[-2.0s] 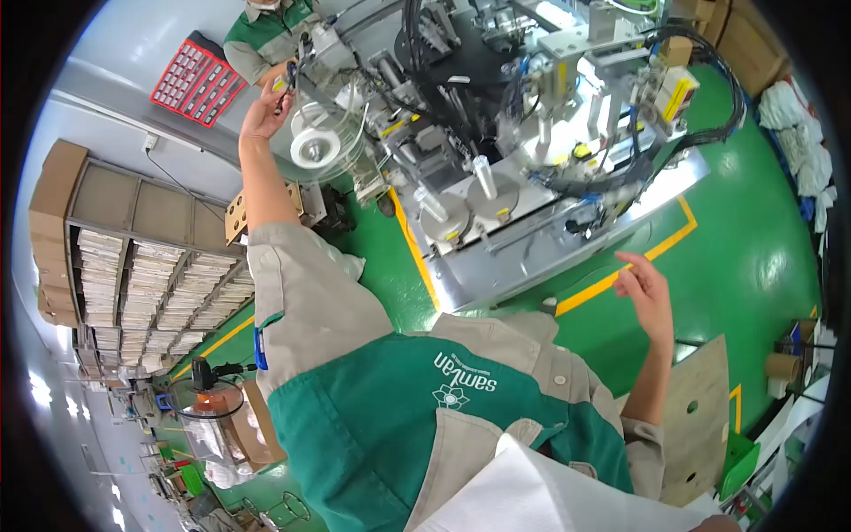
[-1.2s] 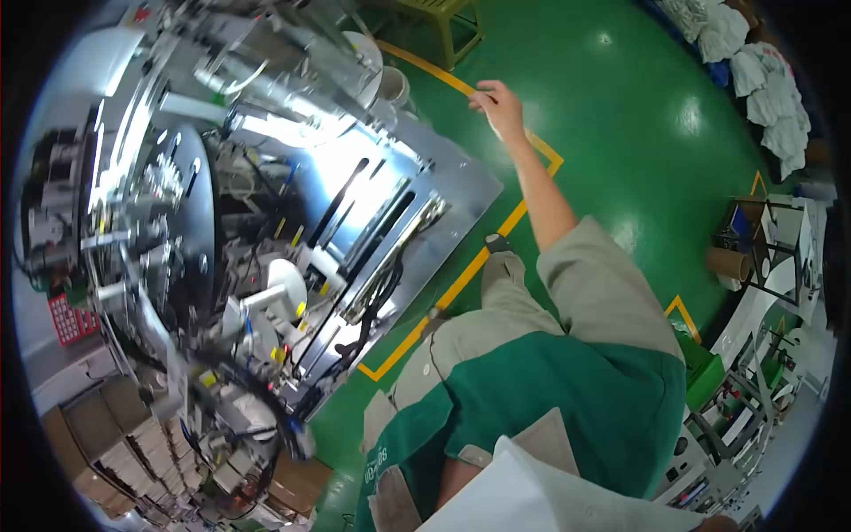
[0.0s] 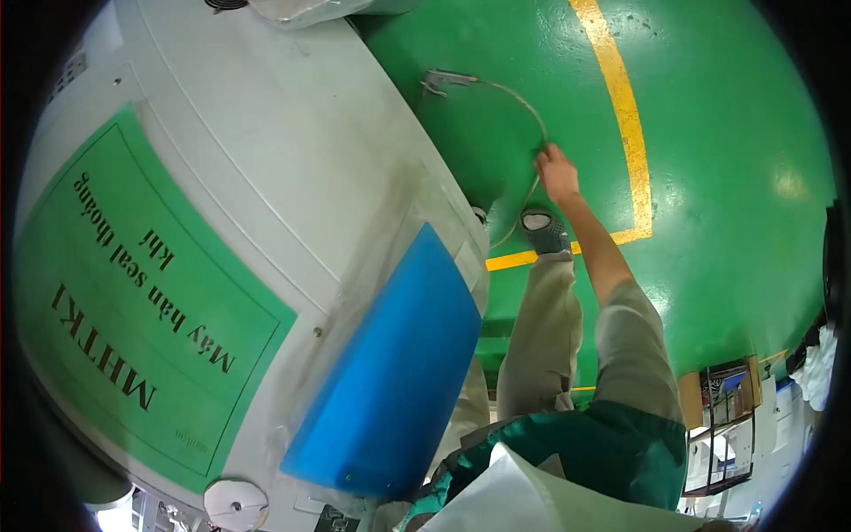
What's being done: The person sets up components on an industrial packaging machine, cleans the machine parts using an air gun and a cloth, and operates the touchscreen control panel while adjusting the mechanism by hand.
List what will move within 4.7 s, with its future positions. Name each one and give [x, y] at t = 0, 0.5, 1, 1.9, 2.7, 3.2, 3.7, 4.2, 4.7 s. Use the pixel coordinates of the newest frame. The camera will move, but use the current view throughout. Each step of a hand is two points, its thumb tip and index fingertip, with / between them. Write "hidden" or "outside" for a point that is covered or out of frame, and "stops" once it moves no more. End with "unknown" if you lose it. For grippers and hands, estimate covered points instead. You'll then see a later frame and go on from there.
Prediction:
metal air gun with hose: [449, 80] [566, 86] outside [235, 474] [218, 448] stops
small black machine part: hidden hidden hidden [229, 442] [220, 428] [225, 426] [227, 413] [222, 427] [223, 422]
left hand: [378, 468]/[382, 468] [357, 463]/[360, 465] [322, 449]/[320, 443] [227, 442]/[226, 442] [221, 428]/[218, 426] [225, 425]/[221, 424] [226, 414]/[225, 412] [221, 428]/[218, 425] [222, 424]/[221, 420]
right hand: [529, 161]/[533, 146] [586, 141]/[591, 127] outside [237, 477]/[232, 472] [220, 451]/[218, 445] stops

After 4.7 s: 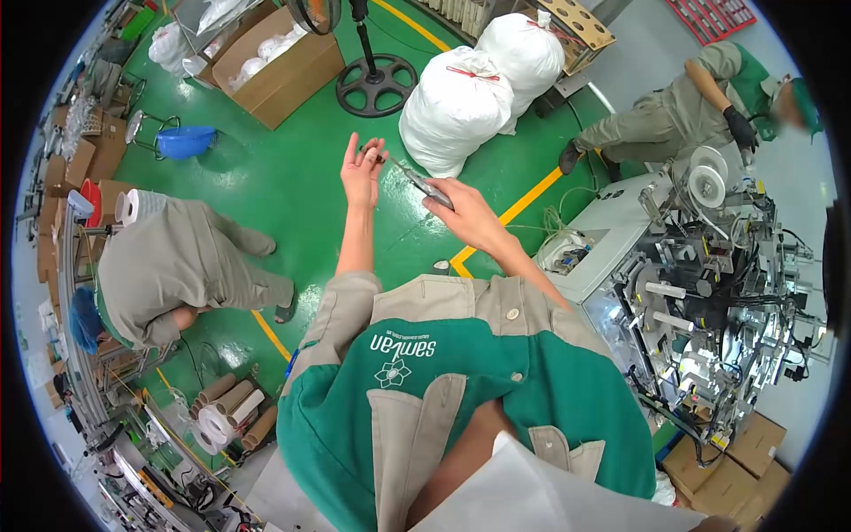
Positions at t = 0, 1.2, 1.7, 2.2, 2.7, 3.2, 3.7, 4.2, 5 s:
metal air gun with hose: [428, 189] [606, 144] [674, 178] [673, 176] [640, 348] [636, 345] [643, 355] hidden hidden
small black machine part: [374, 154] [538, 103] [645, 133] [640, 134] [664, 204] [699, 256] [698, 266] hidden hidden
left hand: [373, 151]/[361, 136] [528, 92]/[538, 89] [646, 125]/[649, 125] [641, 125]/[646, 129] [670, 198]/[671, 207] [704, 249]/[702, 254] [702, 259]/[700, 266] [700, 273]/[701, 283] [694, 286]/[695, 286]
right hand: [427, 203]/[431, 184] [604, 148]/[604, 138] [672, 173]/[673, 171] [672, 172]/[669, 175] [648, 344]/[641, 345] [634, 344]/[639, 357] [637, 350]/[646, 365] [696, 324]/[695, 317] [701, 286]/[699, 281]

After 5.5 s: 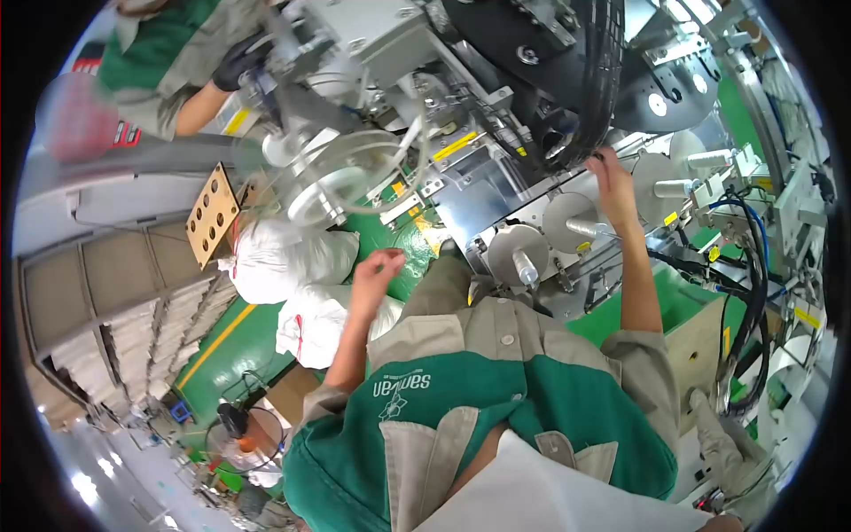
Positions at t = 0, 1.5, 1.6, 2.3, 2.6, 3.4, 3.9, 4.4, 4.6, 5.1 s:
small black machine part: hidden [424, 179] [426, 187] [399, 130] [390, 110] [374, 117] [376, 110] [393, 109] [390, 107] [379, 94]
left hand: [400, 264]/[401, 261] [365, 95]/[377, 99] [369, 94]/[380, 98] [369, 88]/[379, 93] [370, 88]/[379, 92] [372, 88]/[380, 91] [356, 87]/[365, 83] [362, 79]/[359, 81] [363, 77]/[365, 76] [366, 76]/[369, 73]
right hand: [596, 161]/[593, 149] [434, 182]/[443, 177] [429, 188]/[439, 182] [399, 134]/[400, 130] [391, 115]/[387, 113] [378, 122]/[375, 115] [379, 108]/[378, 103] stops

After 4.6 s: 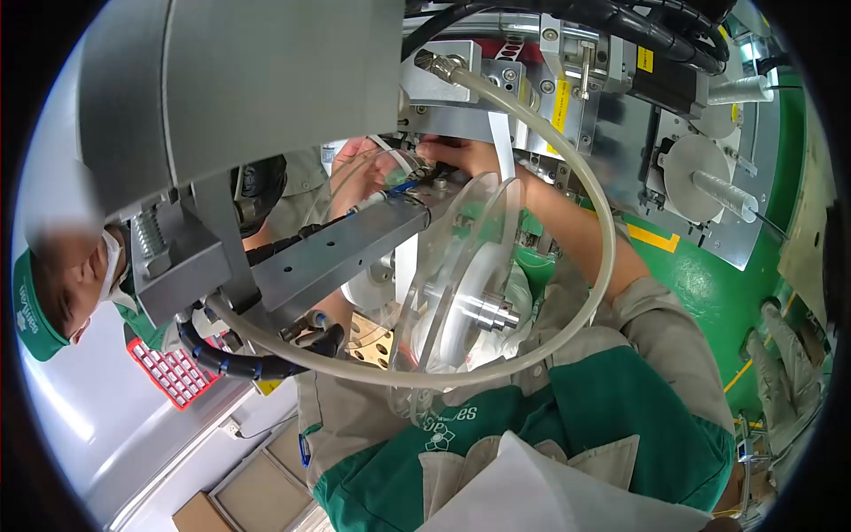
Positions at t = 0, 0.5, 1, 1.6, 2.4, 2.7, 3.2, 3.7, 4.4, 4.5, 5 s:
small black machine part: [433, 142] [408, 140] [404, 140] [396, 141] [424, 168] [428, 169] [423, 169] [424, 171] [420, 175] stops
left hand: [371, 142]/[374, 138] [373, 138]/[373, 132] [370, 133]/[377, 130] [366, 135]/[373, 126] [349, 156]/[352, 155] [381, 170]/[386, 160] [404, 187]/[403, 171] [406, 180]/[408, 170] [410, 181]/[390, 172] [405, 185]/[385, 177] [400, 188]/[386, 185]
right hand: [420, 155]/[418, 148] [424, 153]/[421, 151] [426, 157]/[425, 147] [421, 153]/[410, 142] [441, 167]/[424, 159] [445, 169]/[427, 155] [440, 169]/[421, 161] [442, 165]/[422, 161] [434, 170]/[415, 167] stops

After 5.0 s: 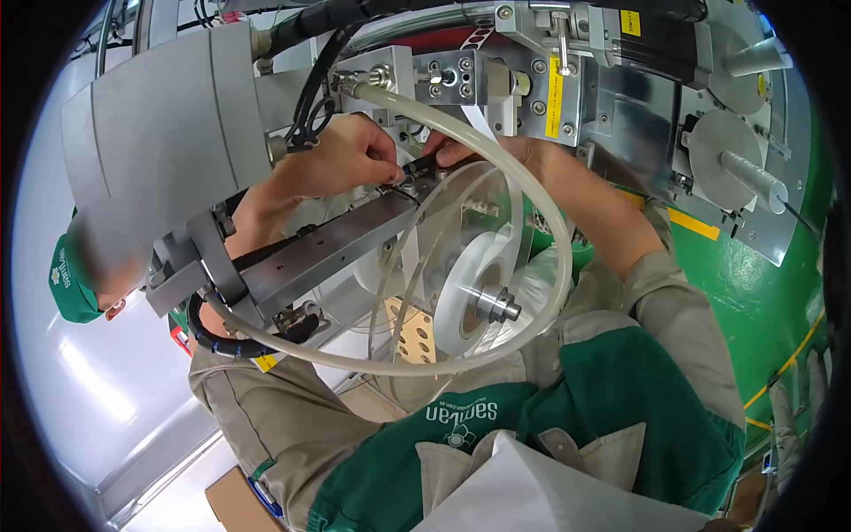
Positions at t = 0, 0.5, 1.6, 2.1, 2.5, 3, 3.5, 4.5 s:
small black machine part: [419, 166] [424, 170] [421, 167] [423, 164] [435, 159] [432, 161] [423, 167] hidden
left hand: [398, 176]/[387, 173] [425, 153]/[414, 144] [402, 179]/[389, 178] [402, 177]/[388, 171] [419, 169]/[394, 161] [420, 167]/[402, 153] [401, 174]/[384, 171] [398, 507]/[387, 472]
right hand: [437, 159]/[422, 153] [437, 165]/[423, 161] [436, 164]/[421, 158] [448, 159]/[433, 154] [452, 150]/[439, 153] [447, 157]/[434, 156] [444, 160]/[431, 155] unknown

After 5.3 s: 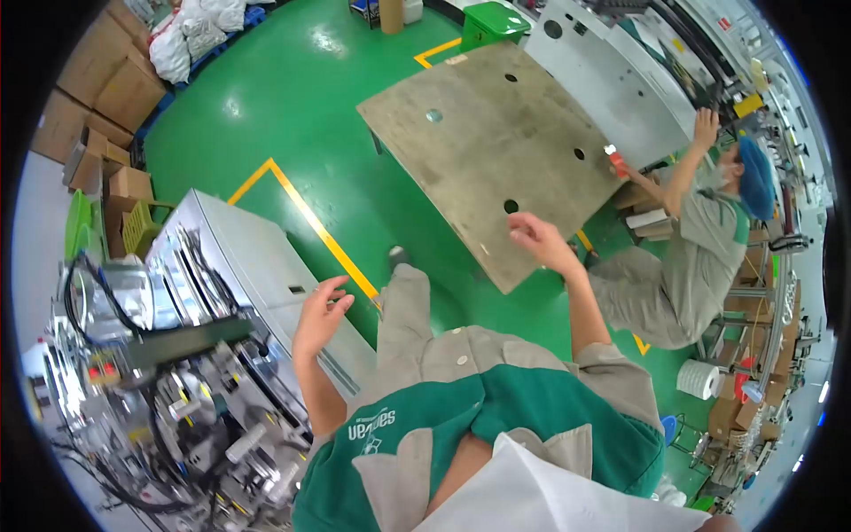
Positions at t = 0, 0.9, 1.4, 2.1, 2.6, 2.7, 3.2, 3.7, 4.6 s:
grey cloth: hidden hidden hidden outside outside outside [278, 207] [291, 370] [309, 390]
left hand: [351, 299]/[347, 281] outside outside outside outside outside [377, 122]/[380, 136] [394, 306]/[394, 306] [393, 300]/[392, 299]
right hand: [517, 234]/[513, 221] [414, 30]/[418, 33] [352, 13]/[353, 15] [342, 4]/[349, 3] outside outside [268, 208]/[271, 224] [286, 359]/[292, 378] [307, 383]/[307, 401]

